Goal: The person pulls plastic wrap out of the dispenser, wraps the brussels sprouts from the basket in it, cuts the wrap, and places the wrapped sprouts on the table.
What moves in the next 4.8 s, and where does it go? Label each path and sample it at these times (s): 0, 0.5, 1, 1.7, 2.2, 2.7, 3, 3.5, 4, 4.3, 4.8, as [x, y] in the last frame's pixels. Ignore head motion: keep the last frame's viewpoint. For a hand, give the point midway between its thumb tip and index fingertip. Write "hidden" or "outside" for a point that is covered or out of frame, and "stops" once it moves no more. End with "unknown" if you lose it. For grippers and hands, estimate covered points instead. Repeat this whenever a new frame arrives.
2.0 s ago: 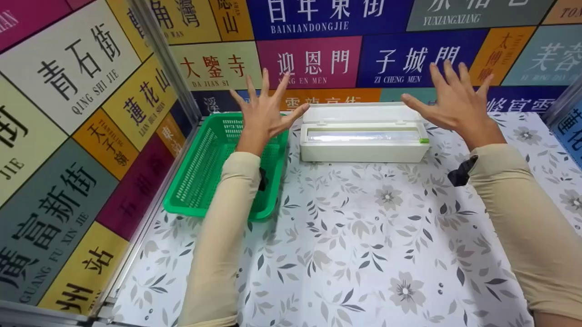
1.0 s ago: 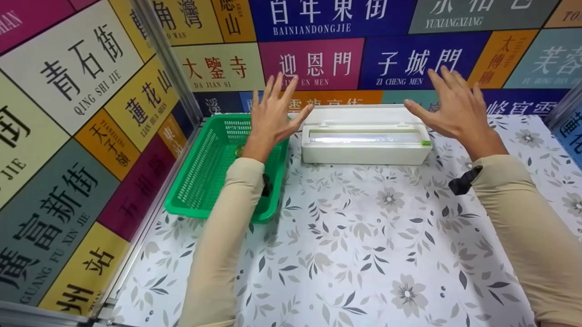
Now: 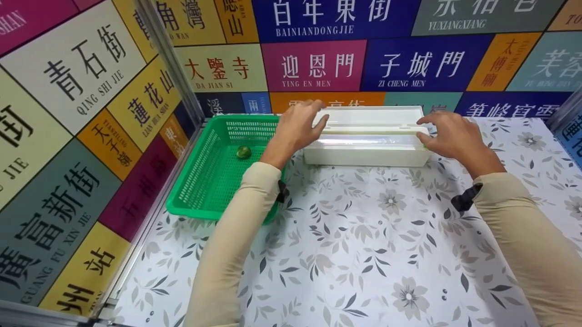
left hand: [332, 109] [329, 131] [323, 136] [322, 137] [326, 132] [323, 126] [324, 124] [323, 126] [321, 123] [321, 121] [320, 118]

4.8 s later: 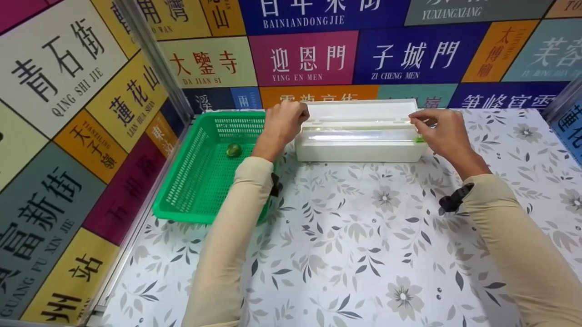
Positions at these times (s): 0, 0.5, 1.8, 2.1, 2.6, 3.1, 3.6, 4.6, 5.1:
clear plastic wrap sheet: [359, 130] [359, 129] [360, 121] [361, 118] [362, 114] [365, 109] [367, 102] [370, 100] [370, 118]
left hand: [312, 114] [310, 113] [310, 98] [309, 95] [308, 87] [308, 76] [307, 66] [304, 65] [299, 96]
right hand: [416, 115] [417, 118] [428, 105] [432, 99] [439, 88] [445, 75] [453, 65] [471, 63] [472, 105]

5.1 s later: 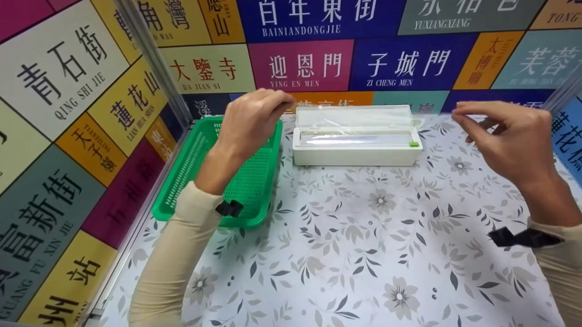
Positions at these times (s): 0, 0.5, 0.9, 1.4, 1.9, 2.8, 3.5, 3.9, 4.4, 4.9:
clear plastic wrap sheet: [366, 122] [364, 144] [361, 161] [362, 180] [361, 190] stops
left hand: [298, 100] [297, 137] [296, 165] [304, 205] [297, 222] [304, 226] [315, 226] [312, 198] [267, 121] [253, 132]
right hand: [462, 110] [453, 157] [443, 186] [441, 209] [429, 225] [423, 226] stops

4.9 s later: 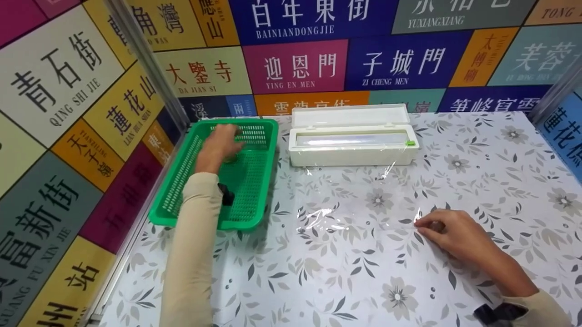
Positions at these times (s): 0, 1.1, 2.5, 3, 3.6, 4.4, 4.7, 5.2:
green brussels sprout: hidden hidden [344, 195] [353, 205] stops
left hand: [249, 134] [243, 143] [349, 190] [356, 200] [344, 205] [316, 221] [315, 215] [315, 201]
right hand: [421, 225] [421, 226] [421, 226] [421, 226] [421, 228] [421, 224] [421, 219] [422, 206]

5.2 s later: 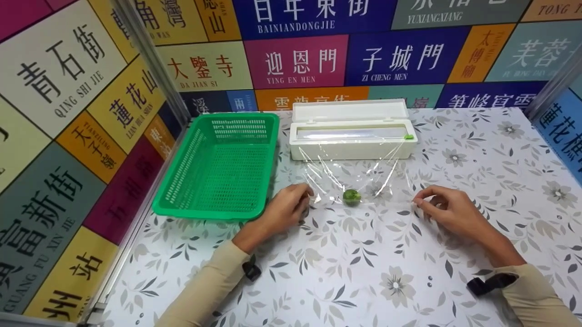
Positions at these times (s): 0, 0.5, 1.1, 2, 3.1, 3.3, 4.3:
left hand: [316, 193] [317, 192] [316, 186] [316, 187] [312, 185] [324, 183] [357, 188]
right hand: [420, 198] [418, 189] [414, 189] [407, 201] [419, 192] [403, 191] [363, 189]

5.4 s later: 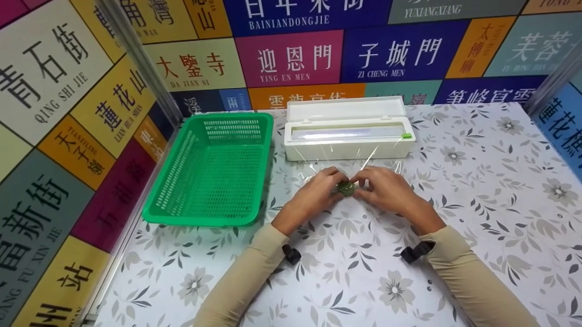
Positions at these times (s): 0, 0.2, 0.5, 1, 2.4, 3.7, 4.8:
green brussels sprout: [346, 187] [346, 186] [346, 185] [346, 184] [345, 171] [342, 162] [346, 163]
clear plastic wrap sheet: [348, 168] [348, 167] [348, 167] [348, 166] [350, 159] [355, 159] [362, 160]
left hand: [352, 184] [351, 183] [350, 180] [348, 178] [347, 167] [343, 157] [346, 157]
right hand: [358, 184] [358, 182] [358, 183] [358, 178] [353, 169] [357, 159] [393, 132]

